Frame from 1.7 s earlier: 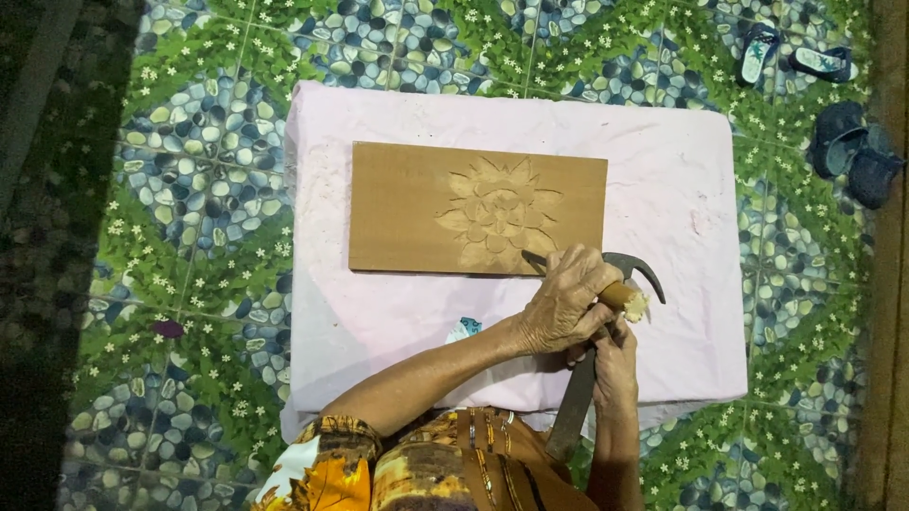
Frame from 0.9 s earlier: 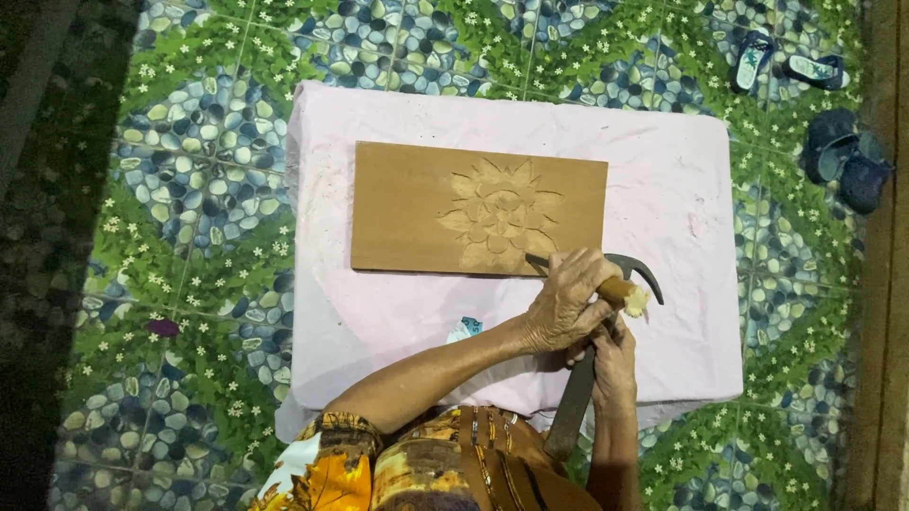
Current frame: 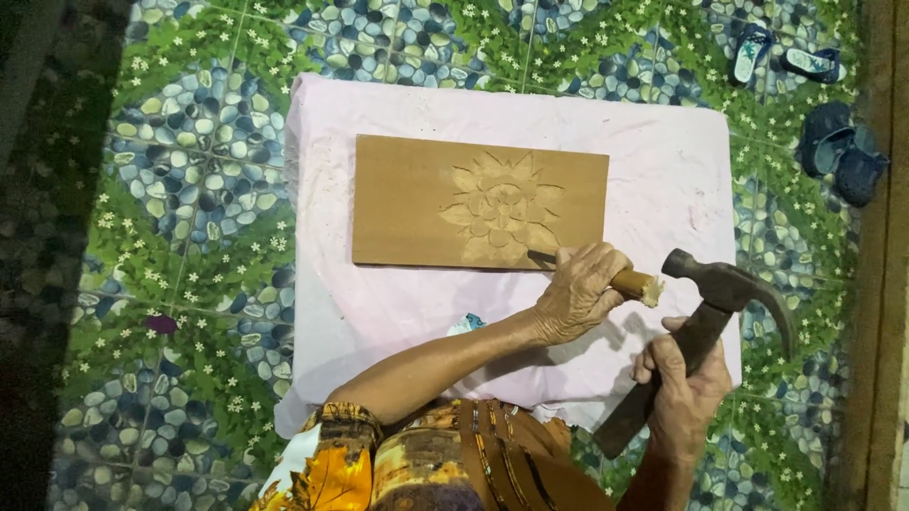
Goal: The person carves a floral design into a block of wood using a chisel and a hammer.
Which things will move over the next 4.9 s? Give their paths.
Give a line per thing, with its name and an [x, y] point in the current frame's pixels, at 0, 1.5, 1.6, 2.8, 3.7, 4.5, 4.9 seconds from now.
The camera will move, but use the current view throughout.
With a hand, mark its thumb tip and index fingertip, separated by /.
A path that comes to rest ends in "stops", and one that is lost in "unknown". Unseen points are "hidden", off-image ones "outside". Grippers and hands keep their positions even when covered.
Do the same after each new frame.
wooden-handled chisel: [596, 274] [586, 280] [587, 279] [581, 267] [583, 262] [575, 257] [573, 259]
claw hammer: [690, 342] [661, 348] [695, 350] [701, 355] [717, 350] [685, 334] [683, 340]
left hand: [613, 289]/[620, 273] [605, 293]/[611, 276] [604, 300]/[613, 279] [592, 283]/[604, 262] [592, 279]/[606, 260] [592, 271]/[601, 260] [590, 273]/[597, 263]
right hand: [660, 334]/[663, 323] [639, 352]/[635, 338] [654, 355]/[656, 344] [660, 360]/[663, 350] [675, 348]/[680, 338] [657, 343]/[662, 332] [654, 346]/[663, 333]

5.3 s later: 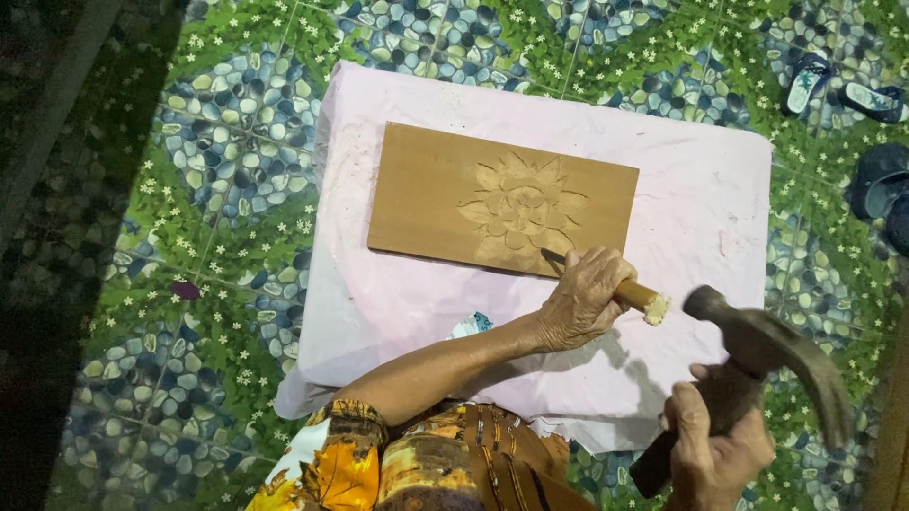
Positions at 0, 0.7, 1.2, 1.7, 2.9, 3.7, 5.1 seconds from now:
claw hammer: [729, 387] [732, 392] [755, 413] [732, 397] [740, 369] [731, 347] [732, 366]
left hand: [612, 297]/[627, 284] [615, 293]/[622, 285] [612, 291]/[621, 285] [610, 297]/[624, 287] [636, 280]/[634, 272] [630, 275]/[638, 268] [628, 291]/[632, 284]
right hand: [690, 386]/[698, 374] [689, 390]/[699, 379] [696, 392]/[706, 389] [691, 389]/[696, 382] [696, 365]/[705, 360] [693, 335]/[702, 335] [696, 352]/[705, 352]

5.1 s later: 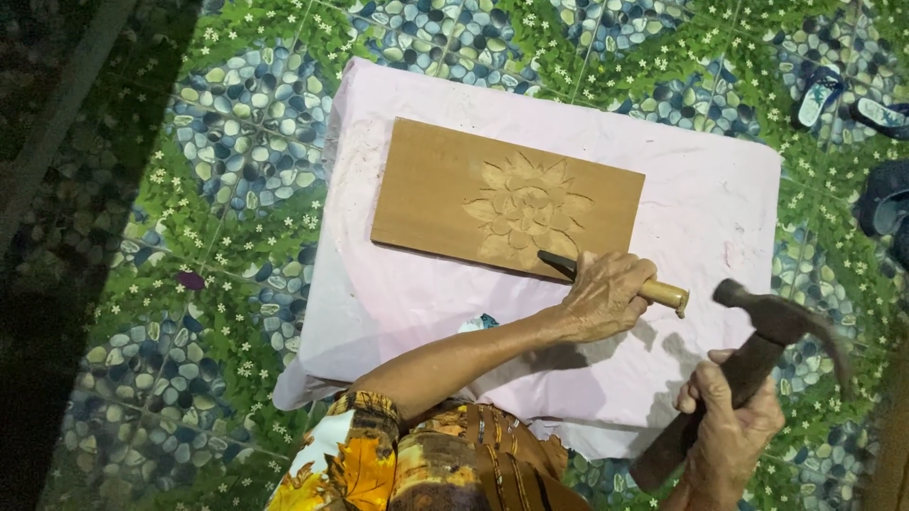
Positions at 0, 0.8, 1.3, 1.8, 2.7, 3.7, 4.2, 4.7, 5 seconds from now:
wooden-handled chisel: [614, 278] [591, 274] [594, 273] [598, 267] [594, 267] [591, 266] [592, 267] [587, 287] [586, 286]
claw hammer: [740, 375] [696, 363] [724, 376] [702, 370] [701, 374] [701, 378] [701, 382] [703, 422] [685, 419]
left hand: [637, 296]/[640, 290] [616, 292]/[621, 283] [622, 293]/[620, 288] [626, 286]/[629, 276] [624, 290]/[620, 280] [617, 276]/[606, 275] [622, 280]/[614, 281] [636, 301]/[612, 305] [635, 300]/[610, 306]
right hand: [703, 359]/[712, 359] [666, 355]/[674, 350] [681, 369]/[686, 366] [670, 365]/[680, 360] [667, 367]/[675, 363] [666, 369]/[678, 360] [666, 373]/[677, 363] [660, 404]/[674, 400] [644, 402]/[666, 398]

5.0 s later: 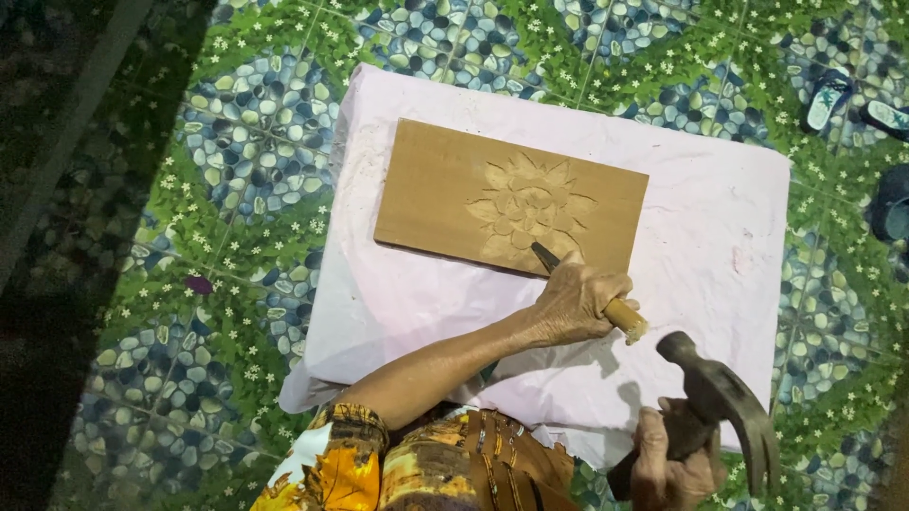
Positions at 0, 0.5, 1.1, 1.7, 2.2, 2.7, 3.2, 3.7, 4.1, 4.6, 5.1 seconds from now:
wooden-handled chisel: [588, 290] [584, 295] [583, 289] [592, 292] [586, 286] [589, 289] [588, 285] [585, 281] [580, 282] [577, 281] [528, 259]
claw hammer: [689, 423] [665, 415] [660, 412] [689, 404] [688, 406] [687, 401] [696, 394] [701, 384] [678, 382] [699, 388] [691, 365]
carved wooden block: [511, 206] [511, 206] [511, 206] [511, 206] [511, 206] [511, 206] [511, 206] [511, 206] [511, 206] [511, 206] [494, 199]
left hand: [636, 303]/[612, 309] [634, 306]/[609, 315] [629, 303]/[607, 305] [622, 321]/[611, 305] [601, 309]/[609, 292] [603, 304]/[611, 295] [606, 307]/[613, 286] [606, 303]/[612, 283] [604, 301]/[607, 282] [600, 302]/[607, 279] [553, 267]/[577, 286]
right hand: [647, 406]/[669, 402] [633, 408]/[656, 403] [629, 402]/[638, 401] [653, 396]/[660, 392] [650, 393]/[658, 393] [655, 392]/[665, 389] [662, 384]/[671, 382] [659, 377]/[667, 376] [648, 374]/[656, 375] [669, 376]/[675, 377] [678, 336]/[684, 345]

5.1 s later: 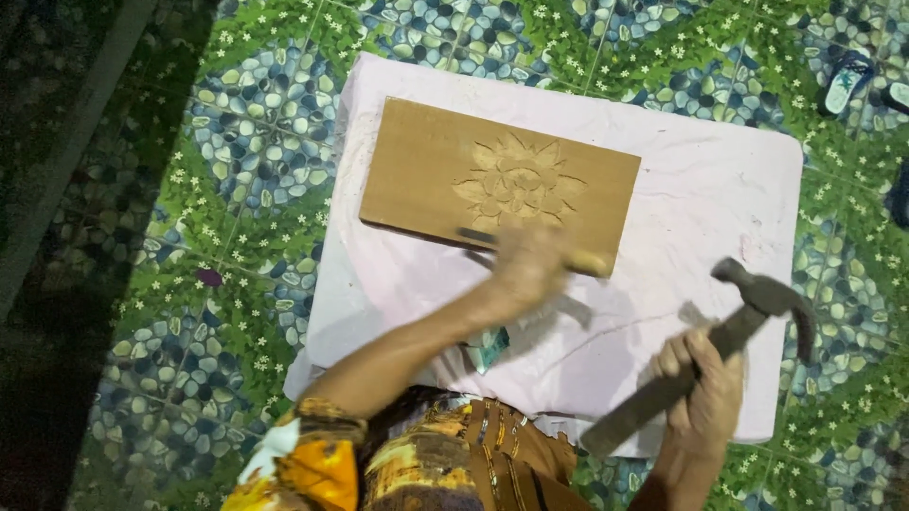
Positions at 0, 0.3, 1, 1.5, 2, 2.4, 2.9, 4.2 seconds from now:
wooden-handled chisel: [535, 250] [364, 198] [383, 206] [439, 211] [596, 293] [619, 326] [622, 314] [628, 311]
claw hammer: [703, 358] [653, 299] [660, 282] [716, 307] [678, 350] [670, 357] [700, 378] [666, 452]
carved wooden block: [500, 187] [507, 187] [517, 193] [575, 204] stops
left hand: [562, 257]/[586, 277] [401, 213]/[393, 182] [407, 215]/[414, 187] [462, 229]/[474, 198] [615, 322]/[628, 301] [656, 369]/[639, 347] [671, 349]/[641, 338] [676, 349]/[647, 341]
right hand: [691, 328]/[696, 338] [630, 275]/[636, 260] [635, 250]/[641, 241] [698, 266]/[707, 258] [679, 312]/[669, 316] [674, 320]/[669, 320] [691, 355]/[691, 345] [639, 445]/[641, 440]

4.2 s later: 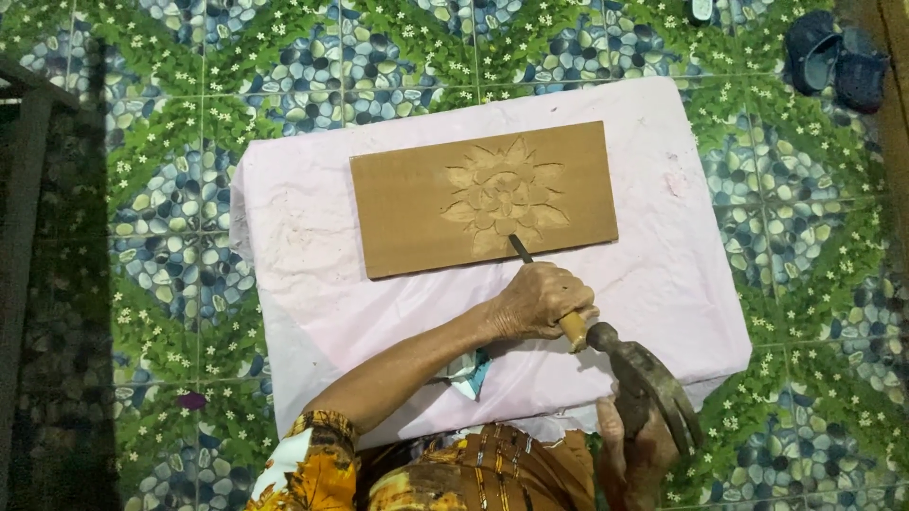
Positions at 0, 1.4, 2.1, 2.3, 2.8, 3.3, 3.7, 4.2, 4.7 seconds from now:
claw hammer: [635, 407] [640, 427] [633, 432] [621, 430] [621, 430] [633, 441] [627, 424] [638, 435] [636, 420]
right hand: [609, 411]/[610, 405] [616, 429]/[622, 416] [606, 429]/[603, 426] [590, 427]/[602, 413] [602, 433]/[607, 415] [631, 417]/[607, 403] [600, 427]/[609, 415] [604, 430]/[608, 421] [604, 411]/[608, 408]

